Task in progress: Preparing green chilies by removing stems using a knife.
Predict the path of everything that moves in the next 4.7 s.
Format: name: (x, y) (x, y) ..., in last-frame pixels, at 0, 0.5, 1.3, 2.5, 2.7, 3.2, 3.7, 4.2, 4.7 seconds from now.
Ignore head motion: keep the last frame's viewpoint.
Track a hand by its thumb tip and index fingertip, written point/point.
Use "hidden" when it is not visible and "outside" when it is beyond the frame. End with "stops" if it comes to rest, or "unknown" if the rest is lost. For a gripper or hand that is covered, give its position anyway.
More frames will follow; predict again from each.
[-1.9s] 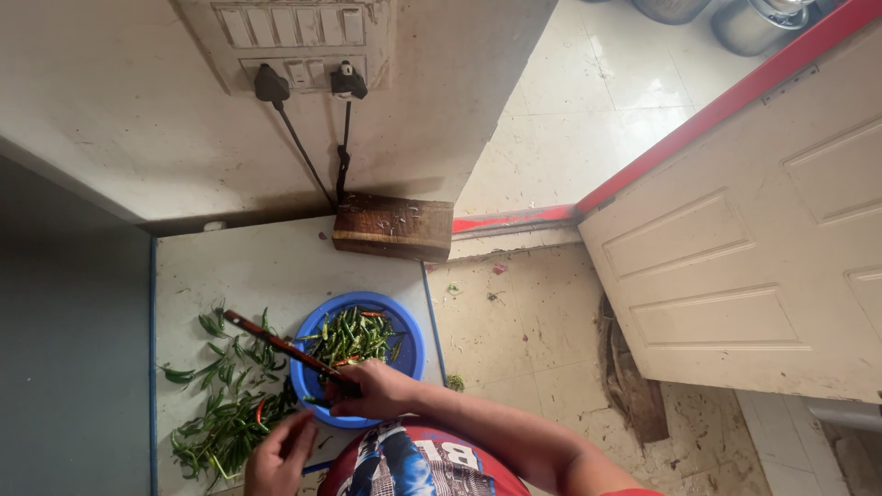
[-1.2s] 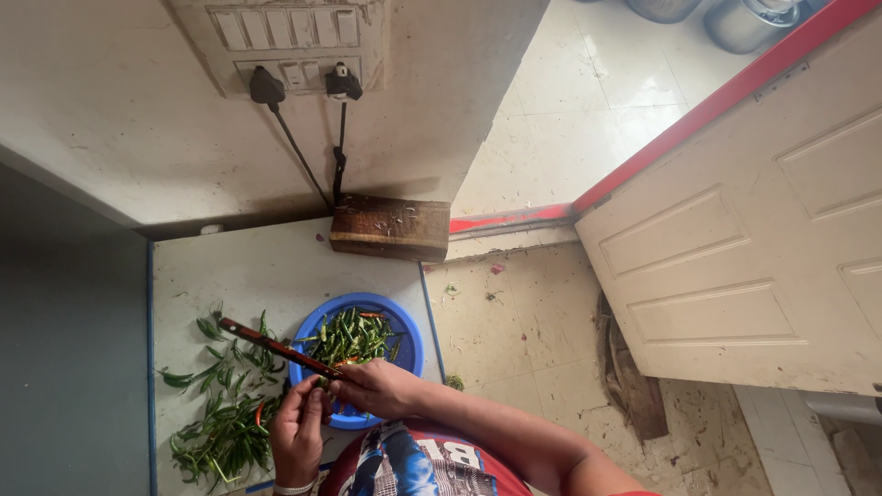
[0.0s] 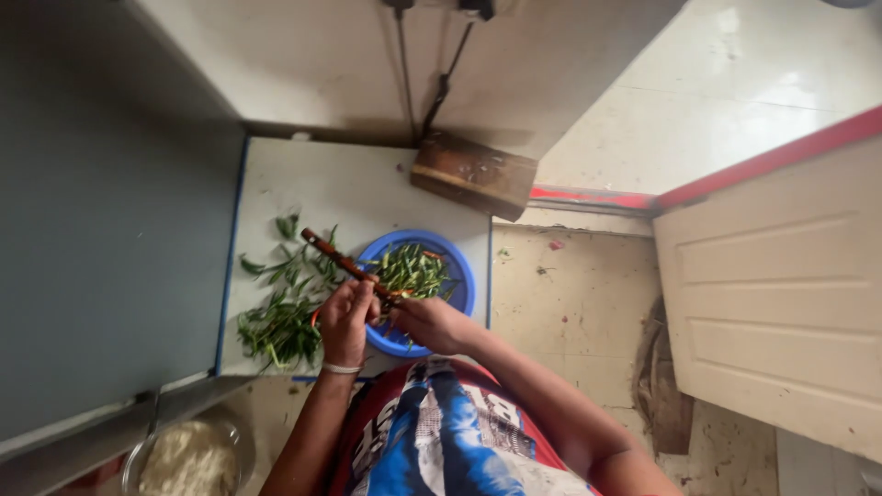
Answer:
knife with brown-orange handle: (369, 281) (376, 280) (382, 278) (404, 291) (400, 292) (391, 266) (394, 268) (400, 264) (392, 271)
red chili: (314, 318) (314, 318) (314, 318) (317, 304) (315, 305) (370, 314) (373, 319) (378, 313) (385, 311)
left hand: (363, 282)/(372, 290) (371, 279)/(379, 285) (367, 275)/(383, 288) (322, 305)/(314, 301) (321, 305)/(317, 304) (378, 302)/(380, 299) (371, 312)/(373, 313) (355, 370)/(337, 375) (386, 303)/(388, 297)
right hand: (395, 315)/(401, 327) (393, 310)/(405, 321) (398, 306)/(411, 322) (413, 317)/(429, 331) (410, 320)/(426, 331) (385, 317)/(396, 309) (389, 321)/(396, 315) (391, 315)/(394, 313) (390, 315)/(402, 314)

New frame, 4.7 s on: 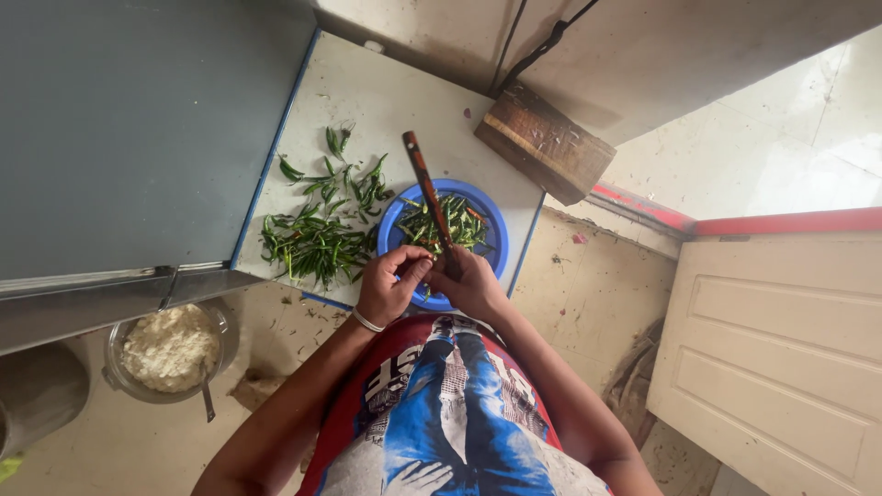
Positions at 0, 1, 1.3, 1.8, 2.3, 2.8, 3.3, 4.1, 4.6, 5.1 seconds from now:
knife with brown-orange handle: (442, 231) (426, 242) (426, 241) (428, 243) (438, 241) (433, 254) (481, 260) (482, 275) (426, 263) (440, 257)
red chili: (429, 270) (425, 251) (426, 247) (428, 248) (433, 248) (452, 250) (408, 262) stops
green chili: hidden hidden hidden hidden hidden hidden hidden (345, 192) (406, 313) (418, 306)
left hand: (429, 262)/(431, 256) (422, 243)/(423, 255) (425, 242)/(425, 253) (434, 245)/(430, 256) (431, 244)/(432, 250) (443, 241)/(439, 256) (375, 181)/(366, 162) (339, 198)/(335, 193) (401, 318)/(395, 312) (407, 313)/(409, 314)
right hand: (428, 275)/(439, 277) (437, 273)/(447, 291) (436, 272)/(450, 294) (437, 273)/(452, 297) (443, 268)/(452, 293) (442, 278)/(450, 301) (479, 275)/(488, 291) (498, 304)/(508, 315) (412, 301)/(415, 298) (425, 292)/(428, 293)

